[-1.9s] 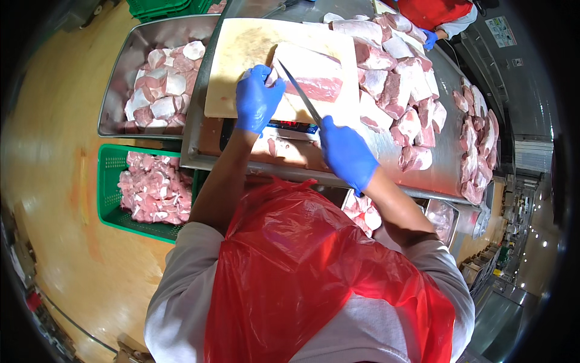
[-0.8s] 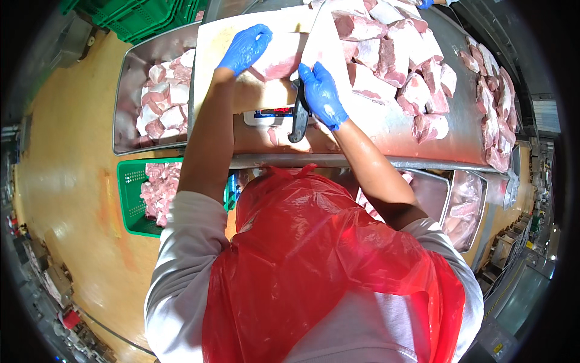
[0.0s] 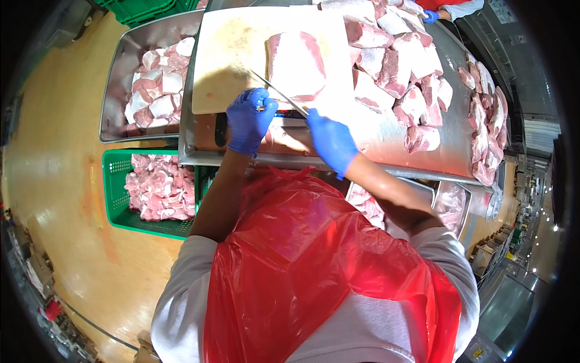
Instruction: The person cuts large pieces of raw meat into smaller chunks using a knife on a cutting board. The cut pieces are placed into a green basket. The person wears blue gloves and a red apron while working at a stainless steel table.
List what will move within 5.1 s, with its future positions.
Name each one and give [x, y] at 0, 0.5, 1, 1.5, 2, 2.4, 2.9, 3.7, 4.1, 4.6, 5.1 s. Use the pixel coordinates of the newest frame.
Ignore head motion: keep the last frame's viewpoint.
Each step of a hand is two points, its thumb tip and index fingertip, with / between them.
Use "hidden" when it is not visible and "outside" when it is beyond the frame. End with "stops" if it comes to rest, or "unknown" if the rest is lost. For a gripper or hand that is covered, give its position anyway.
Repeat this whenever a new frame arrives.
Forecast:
long black-handled butcher knife: [292, 103] [293, 81] [340, 119] [304, 108] [363, 104] [335, 96] [377, 112] [337, 99] [335, 68] [340, 62] [319, 77]
thin meat strip: hidden [287, 99] [274, 96] [276, 103] hidden hidden hidden hidden hidden hidden hidden
left hand: [271, 101]/[269, 99] [279, 100]/[277, 93] [263, 105]/[259, 102] [253, 114]/[251, 110] [175, 109]/[170, 89] [293, 35]/[291, 25] [248, 13]/[247, 8] [288, 30]/[285, 23] [297, 101]/[303, 91] [287, 96]/[276, 72] [266, 73]/[266, 55]
right hand: [314, 128]/[319, 119] [316, 118]/[315, 99] [366, 139]/[362, 127] [328, 128]/[330, 116] [357, 108]/[350, 110] [327, 97]/[320, 101] [373, 108]/[363, 102] [333, 101]/[324, 99] [333, 82]/[331, 89] [338, 61]/[332, 68] [324, 94]/[321, 99]

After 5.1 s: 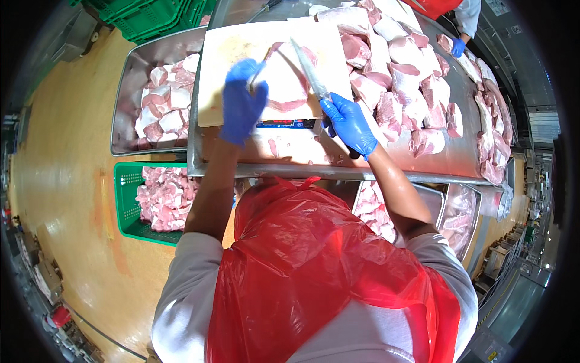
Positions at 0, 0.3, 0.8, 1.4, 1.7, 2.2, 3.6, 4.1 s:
long black-handled butcher knife: [317, 86] [269, 90] [333, 91] [329, 115] [314, 103] [342, 114] [298, 110] [344, 93]
pink meat slice: hidden hidden hidden [283, 108] [281, 107] [264, 118] hidden hidden
thin meat strip: hidden hidden hidden hidden hidden hidden [280, 110] [255, 105]
left hand: [266, 85]/[265, 68] [276, 141]/[279, 132] [281, 109]/[269, 100] [267, 114]/[250, 113] [267, 112]/[256, 112] [250, 127]/[252, 132] [267, 111]/[259, 113] [254, 115]/[247, 116]
right hand: [322, 102]/[320, 107] [295, 106]/[298, 100] [351, 115]/[352, 108] [359, 129]/[351, 116] [343, 122]/[342, 115] [368, 125]/[365, 117] [318, 124]/[314, 112] [352, 117]/[353, 122]

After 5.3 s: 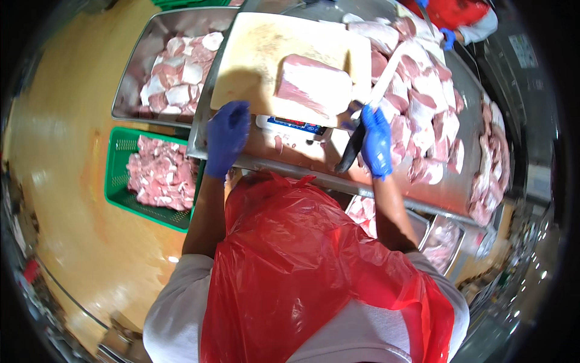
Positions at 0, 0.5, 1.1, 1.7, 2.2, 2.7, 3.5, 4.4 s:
long black-handled butcher knife: [373, 102] [299, 80] [356, 121] [297, 97] [380, 111] [364, 55] [377, 144] [360, 219]
wide-bladed black-handled knife: [232, 129] [232, 129] [232, 129] [232, 129] [232, 129] [232, 129] [218, 135] [200, 156]
left hand: [246, 111]/[245, 102] [272, 113]/[272, 100] [300, 115]/[299, 104] [297, 118]/[295, 117] [154, 164]/[140, 153] [193, 124]/[190, 119] [229, 117]/[223, 120] [213, 179]/[205, 173]
right hand: [367, 102]/[359, 96] [312, 102]/[315, 99] [368, 146]/[371, 142] [324, 116]/[320, 105] [374, 118]/[366, 116] [378, 32]/[369, 31] [367, 162]/[386, 145] [342, 241]/[355, 227]

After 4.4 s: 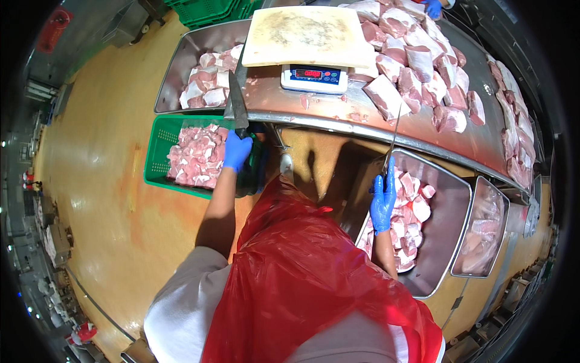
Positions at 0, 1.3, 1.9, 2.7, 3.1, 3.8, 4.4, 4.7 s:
long black-handled butcher knife: [391, 150] [393, 146] [411, 134] [394, 205] [390, 204] [372, 218] [376, 199] [381, 219]
honing steel with black handle: hidden [292, 13] outside [228, 139] [260, 185] [279, 240] [306, 236] [284, 209]
wide-bladed black-handled knife: [237, 104] hidden [275, 90] stops
left hand: [249, 137]/[242, 134] [282, 34]/[277, 35] outside [209, 133]/[237, 129] [253, 204]/[251, 202] [268, 239]/[259, 240] [265, 230]/[256, 229] [235, 187]/[230, 183]
right hand: [379, 178]/[389, 161] [375, 167]/[394, 162] [384, 161]/[402, 152] [377, 227]/[390, 217] [365, 234]/[381, 219] [325, 214]/[332, 197] [356, 212]/[370, 204] [354, 230]/[365, 225]

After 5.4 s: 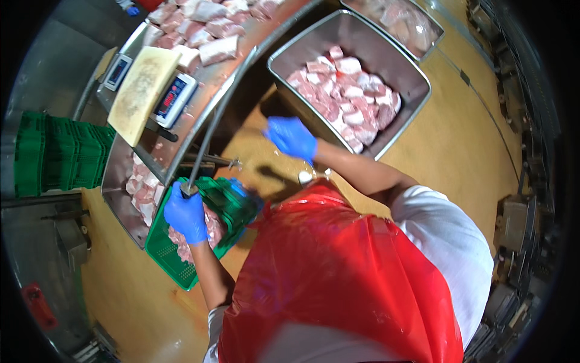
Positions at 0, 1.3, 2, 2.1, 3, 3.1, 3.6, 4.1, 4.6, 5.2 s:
long black-handled butcher knife: [263, 130] hidden [232, 136] [245, 68] [221, 155] [215, 188] [309, 51] [238, 15] [217, 54] [172, 48]
honing steel with black handle: [210, 132] [230, 152] [218, 149] [216, 139] [209, 145] [223, 127] [234, 111] [206, 87] [152, 171] [155, 156]
left hand: [189, 188]/[184, 186] [256, 196]/[247, 202] [207, 199]/[203, 203] [203, 197]/[199, 201] [245, 189]/[240, 195] [257, 187]/[249, 189] [245, 175]/[240, 174] [193, 163]/[188, 167] [182, 182]/[184, 186] [129, 127]/[131, 128]
right hand: [265, 136]/[273, 132] [267, 142]/[258, 125] [256, 138]/[258, 138] [247, 94]/[249, 101] [253, 159]/[234, 150] [254, 178]/[227, 174] [297, 67]/[299, 54] [223, 46]/[225, 56] [221, 62]/[225, 71] [172, 46]/[174, 53]

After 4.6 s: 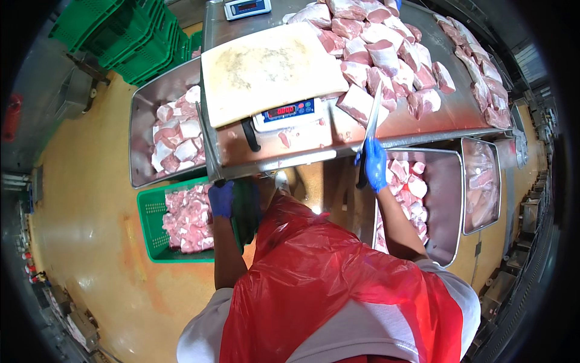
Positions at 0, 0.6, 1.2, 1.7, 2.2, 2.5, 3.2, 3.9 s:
long black-handled butcher knife: [372, 127] [339, 64] [352, 66] [351, 70] [371, 89] [385, 97] [370, 110] [353, 84]
honing steel with black handle: [209, 150] [227, 141] stops
cream cutting board: [270, 71] [270, 76] [282, 73] stops
long fat-covered pork loin piece: hidden [281, 31] [281, 31] [281, 31] [302, 27] [291, 35] [165, 33] [134, 127]
left hand: [227, 183]/[226, 188] [223, 82]/[222, 82] [230, 75]/[232, 76] [216, 56]/[207, 53] [301, 33]/[322, 35] [290, 36]/[307, 32] [162, 29]/[146, 27] [116, 150]/[121, 141]
right hand: [368, 139]/[363, 149] [342, 62]/[336, 71] [352, 63]/[346, 72] [353, 69]/[345, 75] [370, 90]/[363, 93] [383, 99]/[374, 100] [372, 109]/[360, 106] [354, 75]/[348, 84]

